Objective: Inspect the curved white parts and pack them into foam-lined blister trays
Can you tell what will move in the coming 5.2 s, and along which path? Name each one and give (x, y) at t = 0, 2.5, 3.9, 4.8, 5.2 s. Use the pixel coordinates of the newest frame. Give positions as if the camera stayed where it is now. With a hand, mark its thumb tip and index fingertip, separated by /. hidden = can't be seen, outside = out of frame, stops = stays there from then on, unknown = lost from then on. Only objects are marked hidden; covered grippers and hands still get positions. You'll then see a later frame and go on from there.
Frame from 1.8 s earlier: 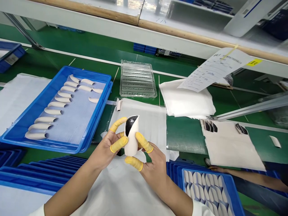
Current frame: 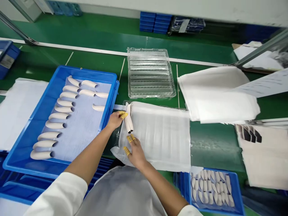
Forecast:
pair of curved white shells: (128, 122) (124, 127) stops
pair of curved white shells: (87, 93) hidden (163, 206) outside outside
right hand: (123, 145)/(125, 137) (127, 161)/(123, 151) outside/(173, 185) outside/(179, 209) outside/(180, 213)

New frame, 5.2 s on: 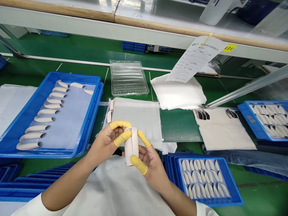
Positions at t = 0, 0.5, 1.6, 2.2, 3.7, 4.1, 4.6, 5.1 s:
pair of curved white shells: (131, 146) (132, 143) (132, 145) (134, 138) (131, 136) (117, 146) (109, 130) (107, 127)
left hand: (130, 132)/(129, 127) (133, 129)/(131, 125) (121, 124)/(122, 123) (129, 144)/(124, 119) (129, 152)/(125, 126) (108, 132)/(111, 126) (97, 118)/(102, 121) (110, 119)/(109, 119)
right hand: (133, 158)/(136, 129) (128, 165)/(138, 127) (142, 148)/(124, 152) (138, 152)/(140, 135) (126, 155)/(130, 136) (127, 151)/(115, 156) (116, 130)/(103, 141) (102, 144)/(105, 140)

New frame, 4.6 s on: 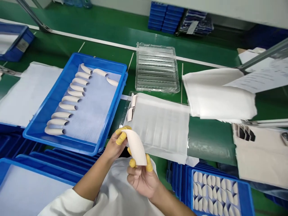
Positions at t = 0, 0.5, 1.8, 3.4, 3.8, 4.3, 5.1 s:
pair of curved white shells: (136, 147) (127, 129) stops
pair of curved white shells: (99, 72) (99, 72) (99, 72) (97, 74) (136, 129) (165, 165) (161, 180)
left hand: (125, 132)/(128, 131) (131, 120)/(130, 120) (139, 106)/(142, 104) (96, 68)/(95, 71) (142, 118)/(143, 117) (165, 150)/(164, 142) (171, 153)/(160, 150)
right hand: (146, 151)/(128, 159) (120, 146)/(122, 141) (132, 136)/(129, 129) (145, 127)/(143, 118) (153, 130)/(162, 112) (175, 179)/(160, 149) outside/(173, 172)

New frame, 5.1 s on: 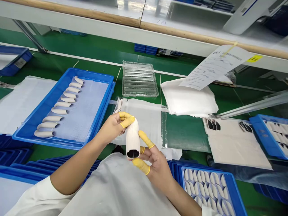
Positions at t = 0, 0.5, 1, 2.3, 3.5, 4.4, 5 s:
pair of curved white shells: (133, 138) (134, 139) (134, 152) (131, 141) (128, 134) (127, 107) (127, 108)
left hand: (137, 118)/(133, 121) (139, 120)/(135, 124) (124, 125)/(126, 126) (122, 136)/(139, 134) (119, 115)/(123, 116) (130, 104)/(129, 102) (131, 105)/(129, 102)
right hand: (134, 162)/(139, 130) (134, 164)/(140, 131) (146, 165)/(125, 164) (134, 162)/(133, 150) (138, 138)/(123, 143) (120, 133)/(121, 130) (119, 134)/(120, 131)

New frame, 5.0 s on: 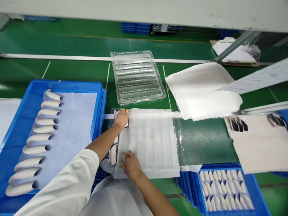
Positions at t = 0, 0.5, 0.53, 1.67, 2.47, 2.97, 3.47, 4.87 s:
pair of curved white shells: (23, 182) (23, 182) (23, 182) hidden (29, 173) (114, 184) (137, 208) outside
left hand: (130, 117)/(128, 112) (127, 123)/(128, 118) (127, 123)/(128, 119) unknown
right hand: (122, 162)/(123, 156) (123, 160)/(124, 156) (123, 160)/(124, 156) (143, 176)/(142, 172) (125, 190)/(117, 179) (113, 200)/(107, 175) outside unknown

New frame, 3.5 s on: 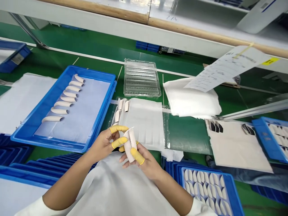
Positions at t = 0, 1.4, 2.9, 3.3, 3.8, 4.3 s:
pair of curved white shells: (130, 145) (134, 144) (133, 138) (134, 138) (138, 145) (136, 149)
left hand: (125, 137)/(127, 131) (133, 128)/(133, 126) (125, 122)/(124, 124) (128, 128)/(125, 126) (129, 125)/(129, 122) (124, 122)/(129, 122)
right hand: (131, 150)/(123, 144) (128, 166)/(130, 136) (147, 155)/(147, 149) (152, 149)/(148, 148) (153, 160)/(145, 148) (149, 166)/(129, 158)

